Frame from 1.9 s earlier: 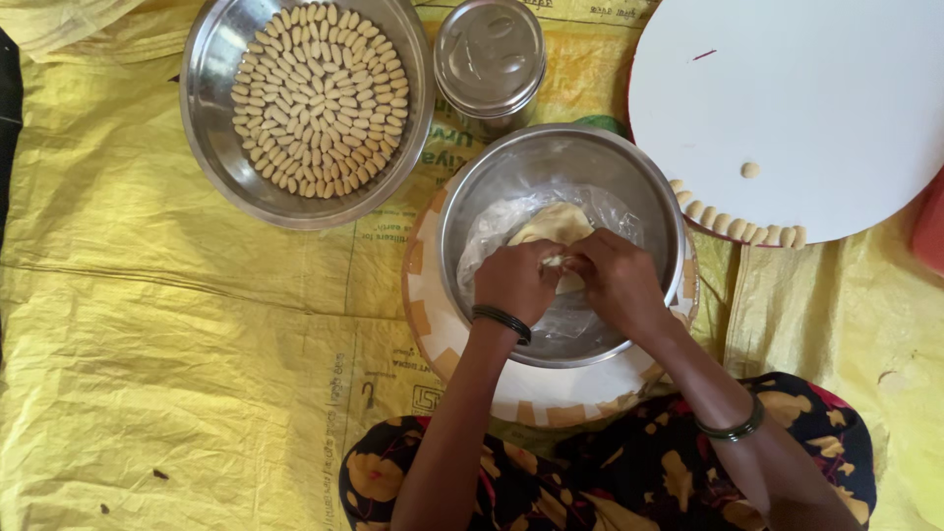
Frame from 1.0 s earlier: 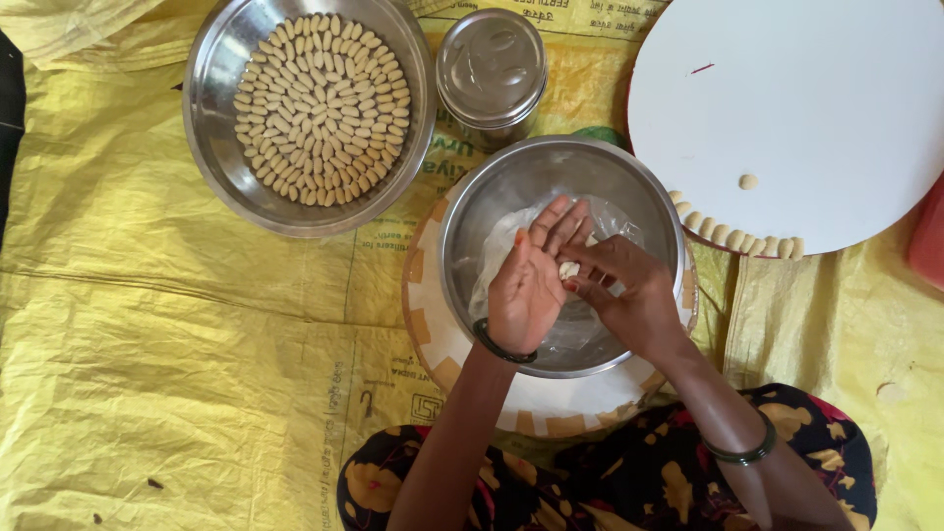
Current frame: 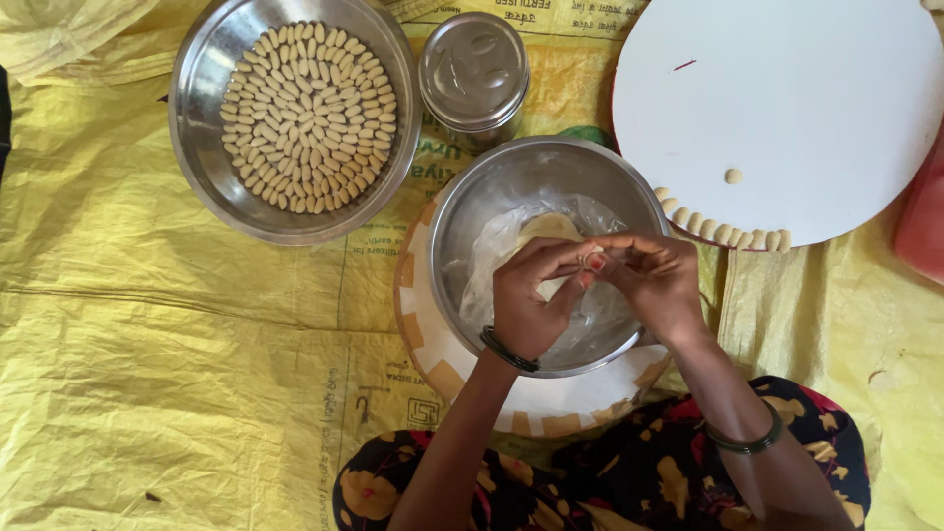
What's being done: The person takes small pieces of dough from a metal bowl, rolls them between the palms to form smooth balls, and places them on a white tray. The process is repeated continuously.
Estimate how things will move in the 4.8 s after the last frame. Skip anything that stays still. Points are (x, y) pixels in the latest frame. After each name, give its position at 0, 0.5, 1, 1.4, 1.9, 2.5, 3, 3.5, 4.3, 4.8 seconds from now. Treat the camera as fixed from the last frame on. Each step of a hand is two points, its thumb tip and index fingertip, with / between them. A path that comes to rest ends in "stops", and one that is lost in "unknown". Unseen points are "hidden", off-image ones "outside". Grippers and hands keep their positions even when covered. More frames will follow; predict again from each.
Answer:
small dough piece: (592, 260) (579, 264) (578, 257) (585, 254) (584, 262) (598, 266) (611, 240) (600, 245) hidden hidden
left hand: (587, 274)/(590, 243) (569, 262)/(577, 250) (566, 260)/(553, 239) (577, 259)/(569, 255) (576, 266)/(582, 264) (574, 271)/(582, 270) (565, 261)/(568, 254) (560, 234)/(566, 215) (453, 237)/(531, 186) (437, 232)/(530, 182)
right hand: (596, 260)/(589, 245) (587, 265)/(586, 246) (596, 269)/(585, 250) (598, 264)/(593, 247) (582, 274)/(578, 247) (595, 270)/(593, 264) (622, 239)/(611, 228) (612, 255)/(602, 235) (528, 340)/(521, 266) (522, 371)/(500, 293)

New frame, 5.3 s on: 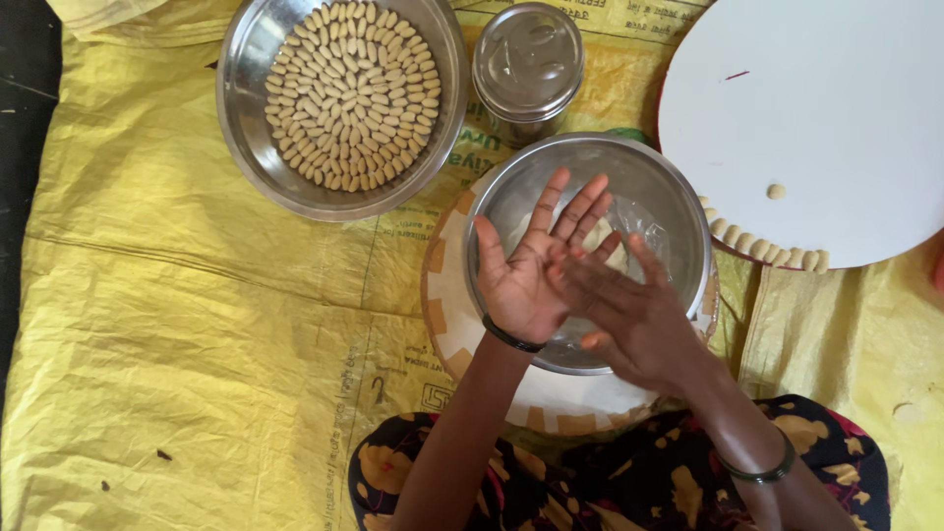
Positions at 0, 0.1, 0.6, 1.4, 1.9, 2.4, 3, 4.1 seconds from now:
left hand: (470, 221)/(566, 172) (477, 220)/(576, 173) (480, 214)/(591, 169) (461, 224)/(551, 169) (475, 228)/(561, 179) (493, 223)/(582, 186) (519, 232)/(596, 190) (594, 278)/(605, 226)
right hand: (577, 340)/(549, 276) (570, 312)/(562, 262) (573, 299)/(571, 277) (568, 349)/(541, 280) (572, 330)/(556, 255) (571, 331)/(562, 249) (638, 259)/(638, 234) (742, 202)/(737, 187)

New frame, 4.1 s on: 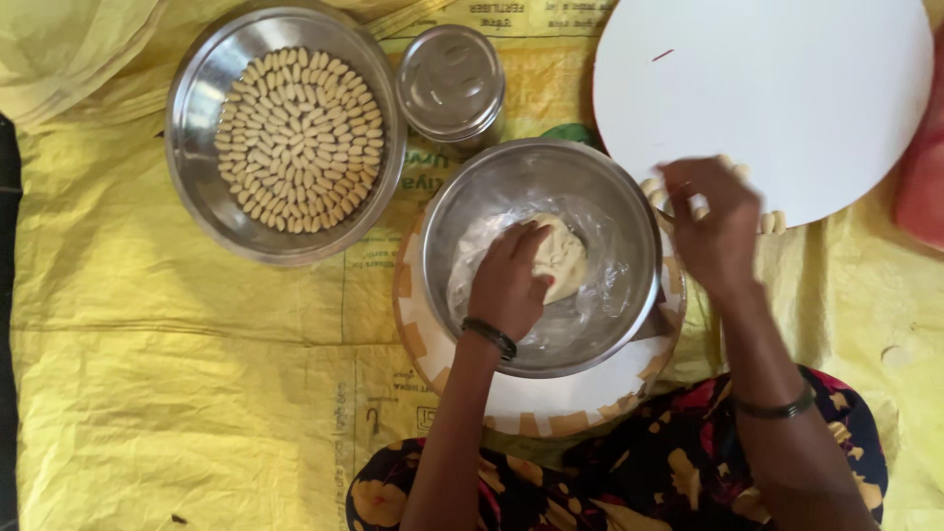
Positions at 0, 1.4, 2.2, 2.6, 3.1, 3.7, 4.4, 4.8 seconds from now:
small dough piece: hidden hidden hidden (556, 263) (563, 244) stops
left hand: (547, 279)/(547, 228) (541, 300)/(545, 231) (550, 275)/(549, 234) (552, 276)/(554, 236) (532, 273)/(537, 223) (544, 249)/(544, 224) stops
right hand: (670, 183)/(661, 170) (538, 284)/(530, 273) (551, 271)/(541, 260) (557, 258)/(553, 248) (577, 245)/(570, 230) (570, 252)/(560, 232) (573, 251)/(561, 238) (565, 254)/(560, 229)

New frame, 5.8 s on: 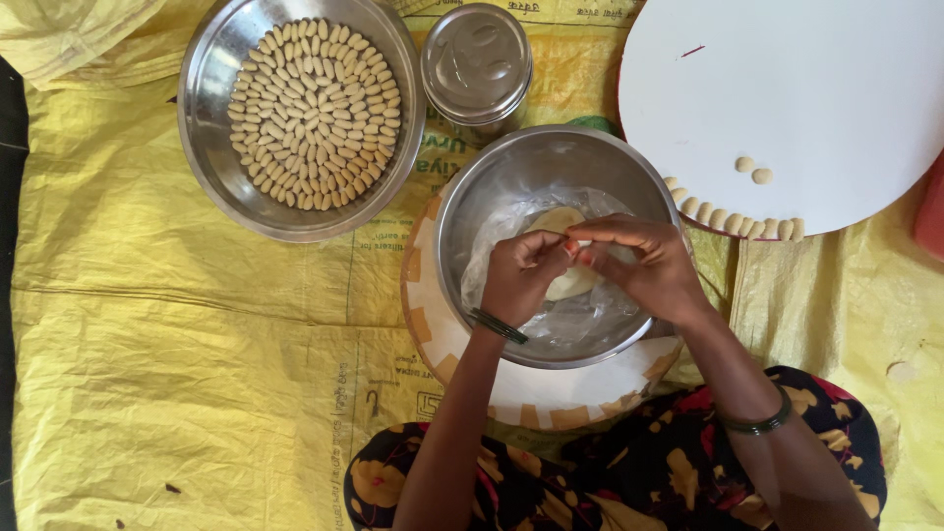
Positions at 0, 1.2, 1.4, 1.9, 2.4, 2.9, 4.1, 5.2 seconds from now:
small dough piece: (580, 246) (603, 228) (605, 241) (579, 262) (589, 239) hidden hidden hidden
left hand: (570, 248)/(576, 246) (562, 252)/(560, 254) (564, 258)/(568, 261) (513, 219)/(557, 193) (567, 241)/(567, 229) (474, 219)/(543, 181) (442, 231)/(521, 179) (432, 231)/(513, 177)
right hand: (582, 259)/(573, 234) (614, 232)/(605, 216) (610, 230)/(602, 223) (583, 258)/(582, 248) (599, 242)/(601, 226) (536, 315)/(520, 268) (545, 322)/(517, 273) (548, 328)/(522, 262)

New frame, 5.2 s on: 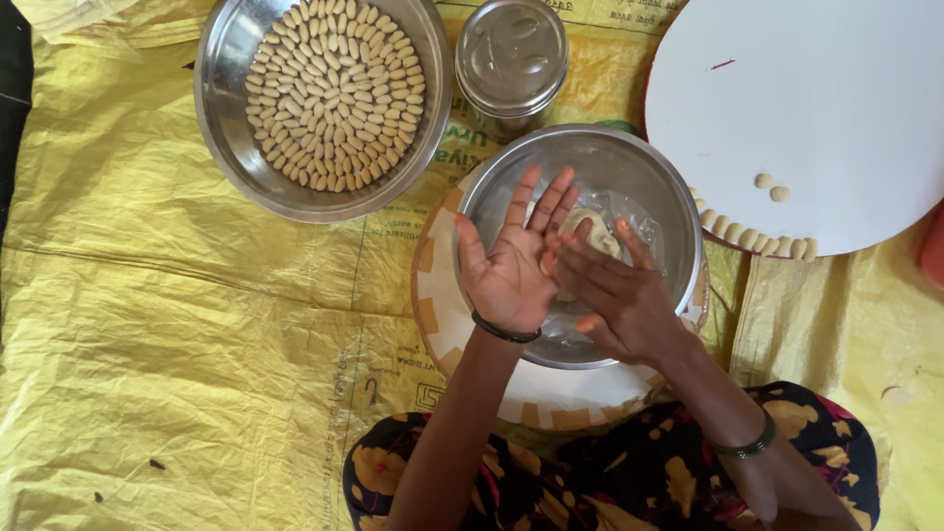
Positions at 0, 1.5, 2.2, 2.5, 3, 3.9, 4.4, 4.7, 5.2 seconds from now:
small dough piece: hidden (550, 265) (658, 215) (702, 195) (760, 174) (747, 165) stops
left hand: (454, 221)/(540, 172) (454, 221)/(543, 171) (470, 225)/(559, 177) (486, 226)/(563, 182) (564, 231)/(573, 198) (574, 289)/(589, 224) (563, 287)/(571, 229) (579, 293)/(577, 249) (579, 279)/(571, 257)
right hand: (569, 328)/(543, 259) (567, 312)/(550, 252) (566, 296)/(555, 285) (704, 209)/(704, 195) (763, 190)/(758, 166) (634, 243)/(621, 233) (582, 269)/(566, 256) (587, 280)/(572, 262) (587, 262)/(580, 252)

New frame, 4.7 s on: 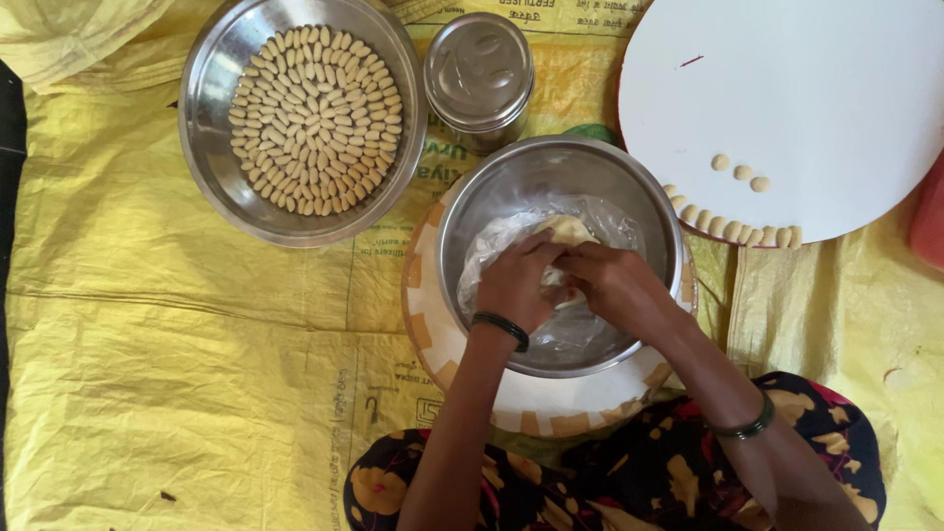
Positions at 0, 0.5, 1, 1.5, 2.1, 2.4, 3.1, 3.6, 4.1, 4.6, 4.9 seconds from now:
small dough piece: hidden (570, 265) (594, 261) (590, 251) (579, 249) (581, 247) (581, 251) (581, 248) (583, 252) (584, 258) (588, 260)
left hand: (568, 297)/(563, 253) (568, 283)/(559, 261) (568, 283)/(564, 258) (571, 255)/(577, 238) (568, 252)/(569, 236) (566, 255)/(574, 240) (568, 253)/(559, 233) (566, 252)/(565, 239) (568, 251)/(568, 251) (567, 254)/(572, 257) (572, 262)/(577, 263)
right hand: (574, 283)/(559, 266) (574, 265)/(565, 256) (607, 260)/(593, 242) (595, 252)/(598, 239) (592, 254)/(584, 237) (584, 254)/(582, 237) (584, 255)/(581, 239) (583, 257)/(579, 236) (582, 264)/(573, 243) (580, 271)/(573, 245) (583, 268)/(576, 250)

